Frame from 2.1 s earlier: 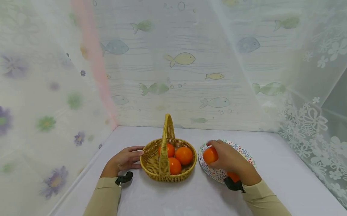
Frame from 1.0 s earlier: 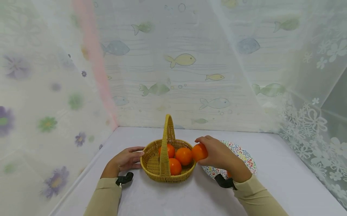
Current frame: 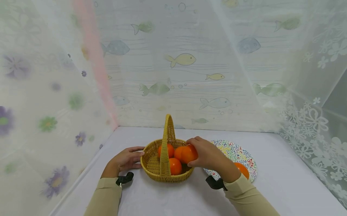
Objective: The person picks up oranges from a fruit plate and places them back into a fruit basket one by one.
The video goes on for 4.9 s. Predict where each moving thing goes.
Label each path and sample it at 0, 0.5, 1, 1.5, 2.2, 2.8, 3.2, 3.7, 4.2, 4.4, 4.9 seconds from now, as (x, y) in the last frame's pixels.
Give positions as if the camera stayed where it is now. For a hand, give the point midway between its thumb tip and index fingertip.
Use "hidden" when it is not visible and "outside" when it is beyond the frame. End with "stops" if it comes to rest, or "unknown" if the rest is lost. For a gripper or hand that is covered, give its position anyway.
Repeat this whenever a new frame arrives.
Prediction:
orange: (189, 154) (187, 154) (184, 155) (182, 158) (181, 163) stops
right hand: (185, 154) (182, 154) (179, 155) (177, 158) (176, 162) (177, 163) (178, 163) (179, 162) (185, 161) (189, 161) (205, 164)

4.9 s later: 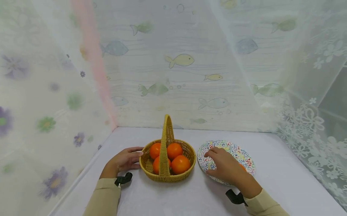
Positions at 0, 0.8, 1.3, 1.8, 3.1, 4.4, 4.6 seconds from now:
orange: (239, 172) (239, 172) (236, 172) (236, 172) (218, 161) (196, 151) (194, 150)
right hand: (204, 164) (225, 170) (230, 172) (229, 173) (213, 162) (192, 152) (190, 150)

